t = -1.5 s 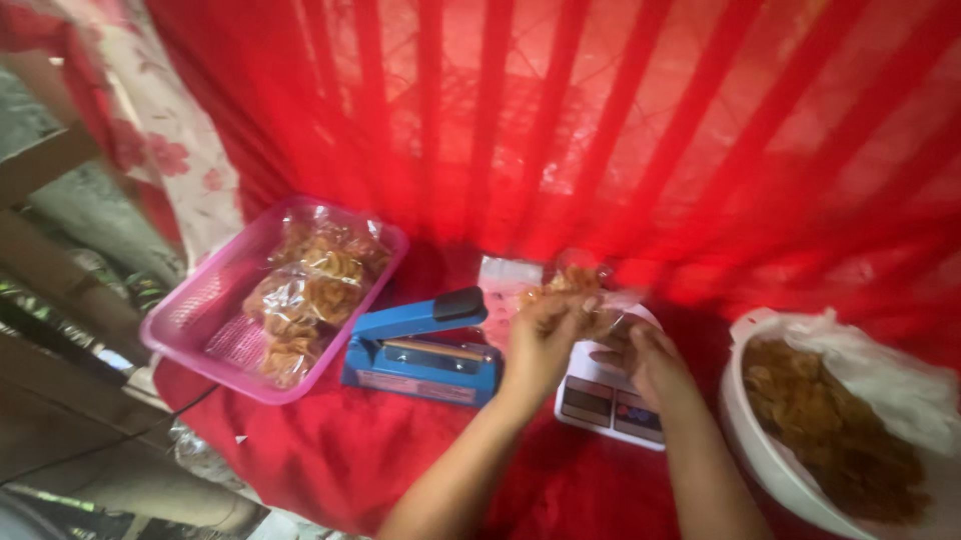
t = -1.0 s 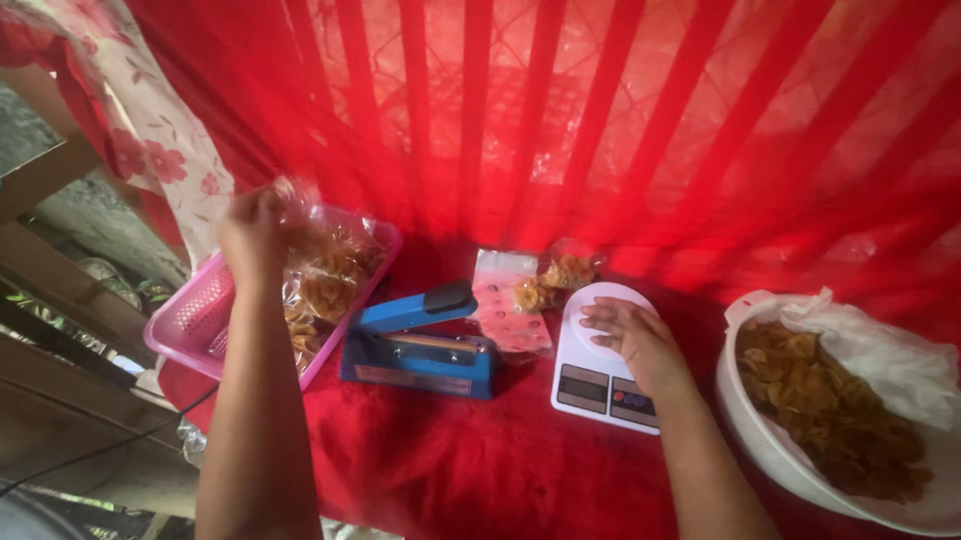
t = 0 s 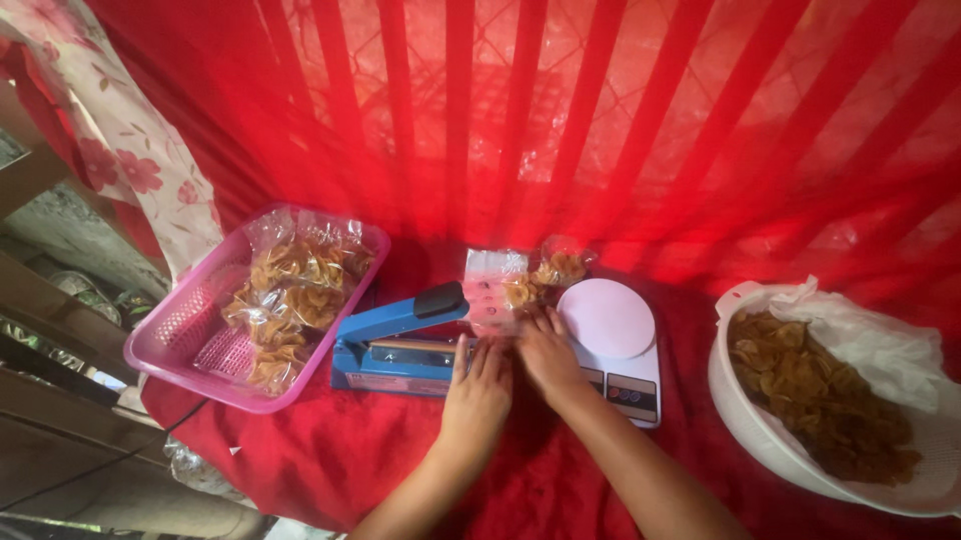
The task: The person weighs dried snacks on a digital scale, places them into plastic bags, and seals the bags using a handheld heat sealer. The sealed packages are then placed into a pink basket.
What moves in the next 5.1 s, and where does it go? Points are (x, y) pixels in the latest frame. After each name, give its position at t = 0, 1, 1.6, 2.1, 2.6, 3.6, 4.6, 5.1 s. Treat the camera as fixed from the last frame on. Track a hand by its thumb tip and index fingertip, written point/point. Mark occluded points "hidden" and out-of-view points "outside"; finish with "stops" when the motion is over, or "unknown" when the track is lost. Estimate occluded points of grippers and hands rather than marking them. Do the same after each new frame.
small clear plastic bag: (503, 327) (593, 300) (638, 298) (687, 295) (703, 310) (685, 304) (701, 314) (682, 309)
left hand: (502, 385)/(501, 352) (606, 288)/(603, 293) (620, 281)/(620, 277) (675, 284)/(691, 277) (689, 296)/(704, 291) (678, 316)/(694, 289) (709, 330)/(707, 308) (682, 325)/(688, 306)
right hand: (522, 344)/(519, 328) (675, 289)/(686, 279) (664, 294)/(675, 283) (791, 352)/(784, 336) (824, 307)/(809, 307) (858, 353)/(853, 349) (737, 313)/(711, 292) (818, 325)/(802, 303)

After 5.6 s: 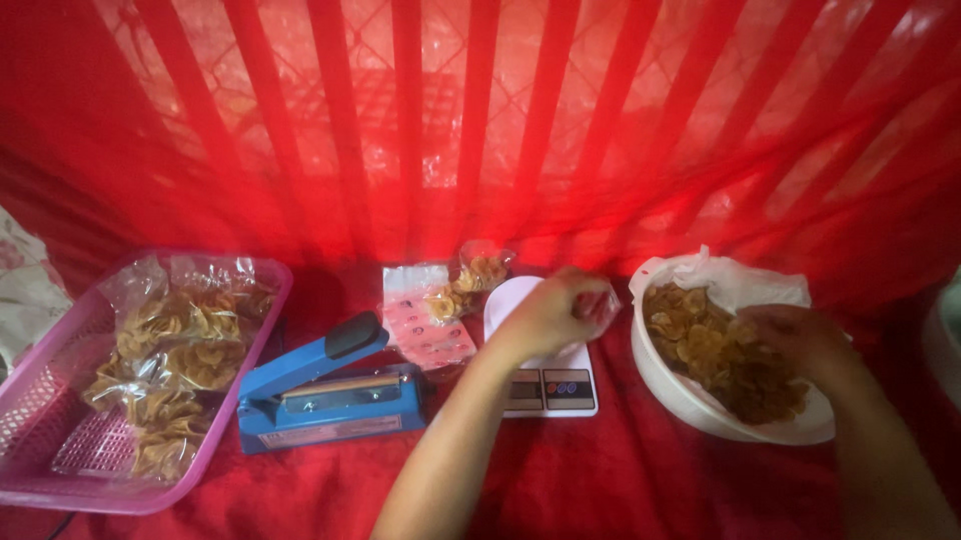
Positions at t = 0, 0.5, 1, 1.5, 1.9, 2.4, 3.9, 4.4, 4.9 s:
white paper towel: (743, 285) (743, 285) (728, 280) (741, 294) (746, 298) (762, 295) (753, 286) stops
left hand: (597, 328)/(598, 313) (623, 336)/(611, 325) (603, 330)/(595, 313) (599, 329)/(611, 296) (599, 328)/(612, 294) (598, 326)/(607, 288) (591, 323)/(583, 304) (585, 318)/(592, 278) (596, 325)/(599, 302)
right hand: (745, 330)/(739, 320) (645, 313)/(633, 299) (739, 270)/(735, 273) (752, 299)/(757, 301) (757, 298)/(761, 286) (795, 280)/(800, 267) (651, 299)/(634, 279) (710, 348)/(708, 318) (712, 322)/(706, 318)

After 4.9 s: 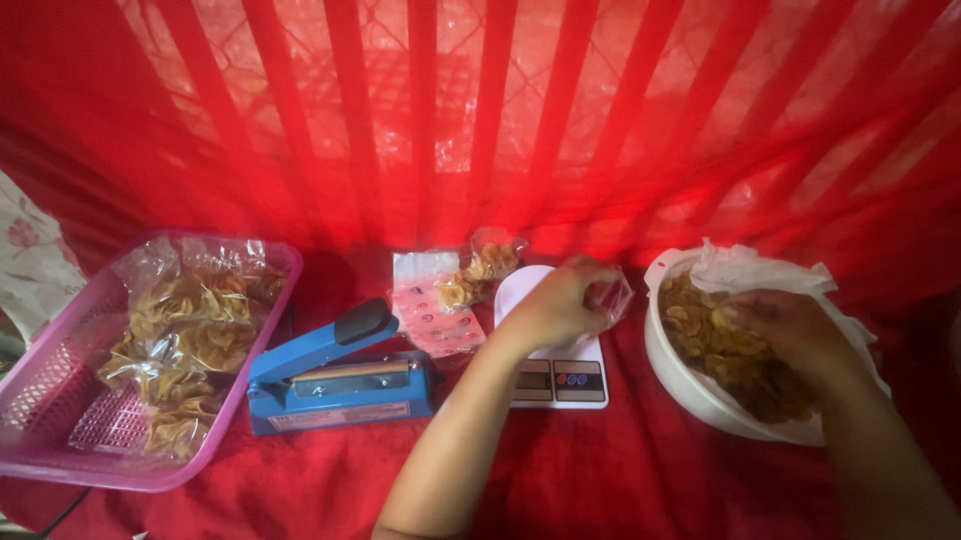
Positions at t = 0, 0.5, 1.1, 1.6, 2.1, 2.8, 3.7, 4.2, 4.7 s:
small clear plastic bag: (608, 299) (607, 302) (588, 291) (602, 294) (620, 309) (613, 304) (602, 295) stops
left hand: (607, 320)/(610, 296) (605, 323)/(616, 298) (589, 306)/(602, 269) (599, 312)/(614, 275) (620, 328)/(618, 311) (615, 326)/(616, 308) (600, 316)/(616, 278) (601, 310)/(613, 276) (597, 311)/(611, 272)
right hand: (727, 317)/(720, 313) (648, 302)/(634, 282) (750, 332)/(744, 321) (743, 332)/(734, 316) (740, 339)/(742, 328) (670, 307)/(661, 294) (737, 305)/(728, 293) (747, 296)/(735, 290) (744, 294)/(737, 299)

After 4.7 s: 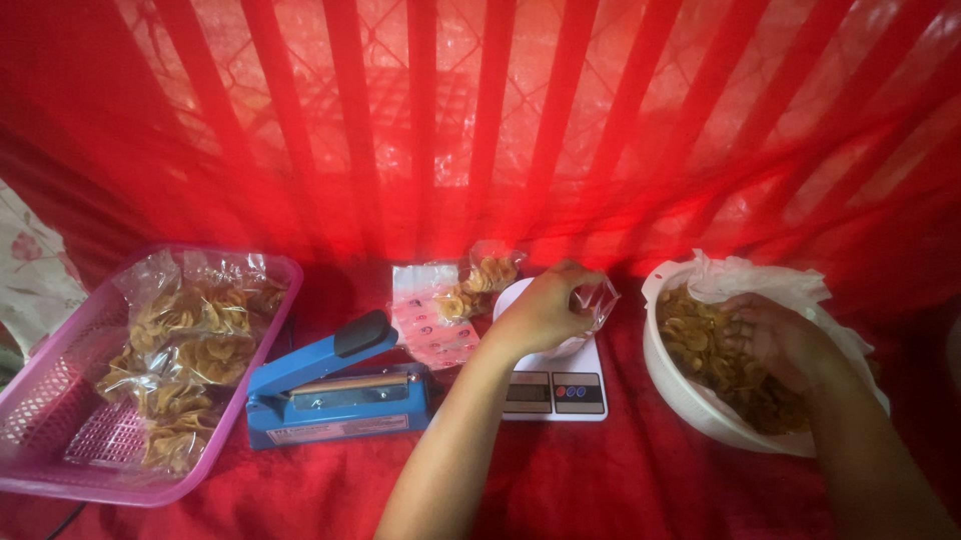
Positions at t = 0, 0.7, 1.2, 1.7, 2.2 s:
white paper towel: (761, 285) (760, 282) (751, 293) (776, 314) (726, 307)
right hand: (737, 304)/(730, 309) (738, 305)/(729, 298) (760, 296)/(761, 295) (703, 329)/(699, 324) (726, 307)/(734, 306)

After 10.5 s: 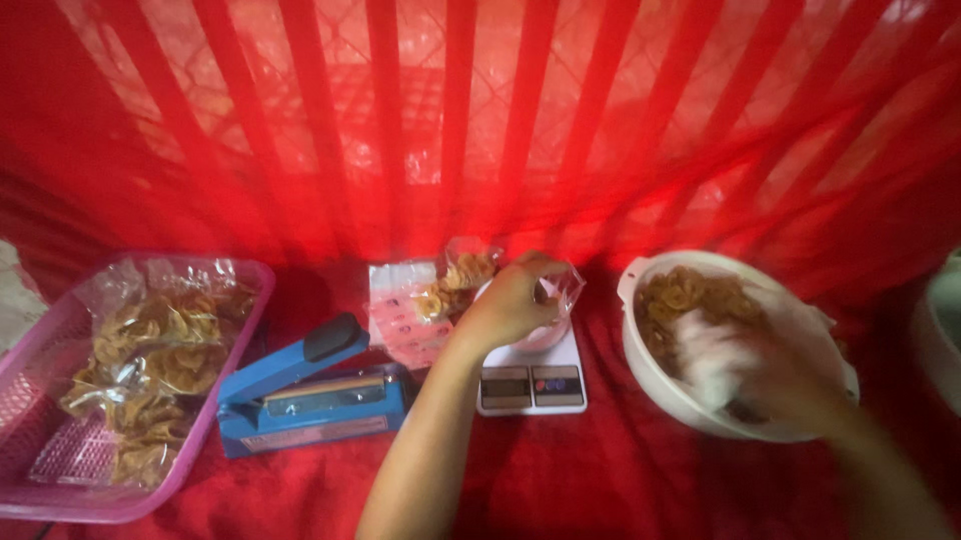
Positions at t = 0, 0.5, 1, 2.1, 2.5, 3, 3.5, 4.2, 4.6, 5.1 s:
white paper towel: (712, 357) (661, 335) (644, 312) (645, 309) (662, 289) (691, 327) (705, 280) (713, 292) stops
white colander of chips: (734, 345) (714, 324) stops
left hand: (556, 307)/(570, 271) (566, 313)/(581, 279) (569, 313)/(580, 282) (563, 309)/(580, 272) (564, 313)/(577, 269) (562, 312)/(578, 270) (561, 311)/(577, 271) (568, 314)/(587, 278) (577, 314)/(588, 278) (542, 289)/(560, 253)
right hand: (748, 365)/(723, 329) (664, 385)/(657, 335) (663, 351)/(638, 317) (684, 365)/(655, 328) (681, 346)/(664, 306) (716, 361)/(707, 313) (709, 318)/(712, 278) (729, 332)/(722, 305) (600, 300)/(588, 288) (649, 325)/(635, 306)

